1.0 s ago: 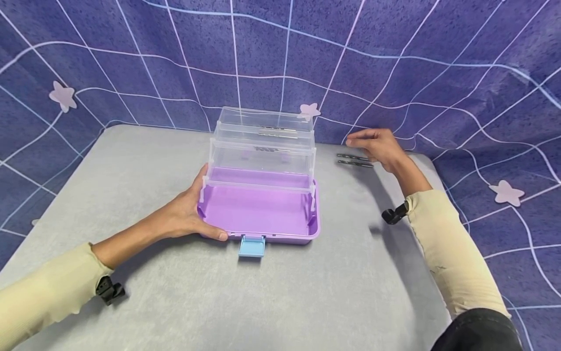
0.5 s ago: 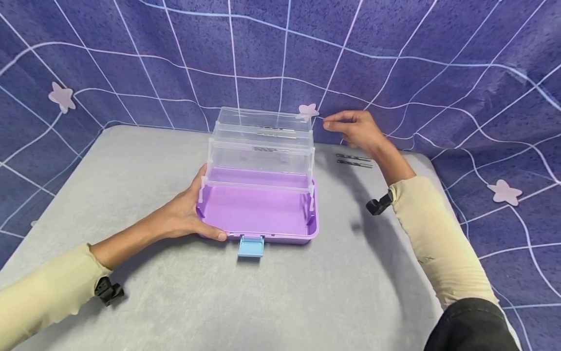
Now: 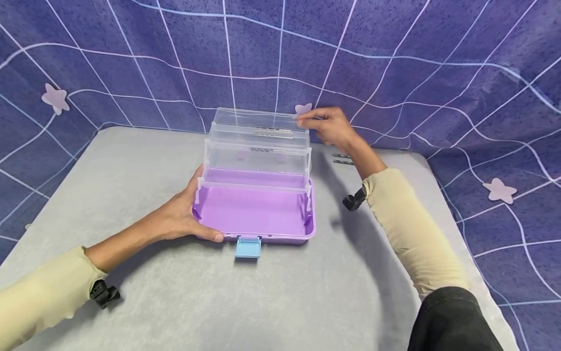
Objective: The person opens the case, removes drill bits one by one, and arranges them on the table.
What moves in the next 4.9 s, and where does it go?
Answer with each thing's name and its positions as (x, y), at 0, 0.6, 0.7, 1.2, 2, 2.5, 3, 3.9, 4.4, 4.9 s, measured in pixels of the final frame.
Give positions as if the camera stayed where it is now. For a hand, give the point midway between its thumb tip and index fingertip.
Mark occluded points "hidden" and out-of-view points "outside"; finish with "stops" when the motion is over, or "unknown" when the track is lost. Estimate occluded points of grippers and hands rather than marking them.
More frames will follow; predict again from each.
short dark drill bit: (273, 130) (273, 130) (273, 130) (274, 128) (282, 120) (290, 119) (306, 122) (339, 141) (349, 157) (350, 167)
right hand: (292, 121) (283, 126) (283, 126) (284, 127) (291, 122) (300, 120) (316, 122) (346, 142) (355, 158) (359, 166)

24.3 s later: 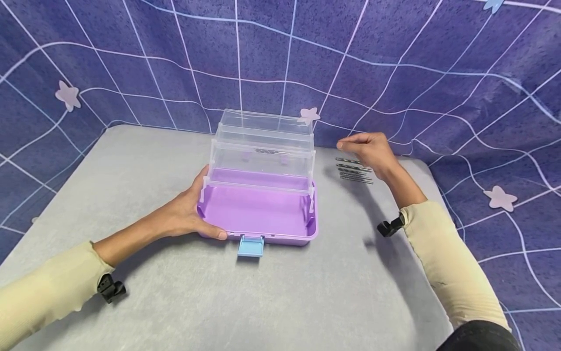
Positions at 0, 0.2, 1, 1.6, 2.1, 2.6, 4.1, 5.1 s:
thin silver drill bit: hidden hidden hidden (276, 147) (281, 141) (290, 130) (347, 148) (357, 176)
right hand: (332, 144) (325, 140) (293, 140) (288, 146) (293, 143) (302, 135) (359, 153) (367, 178)

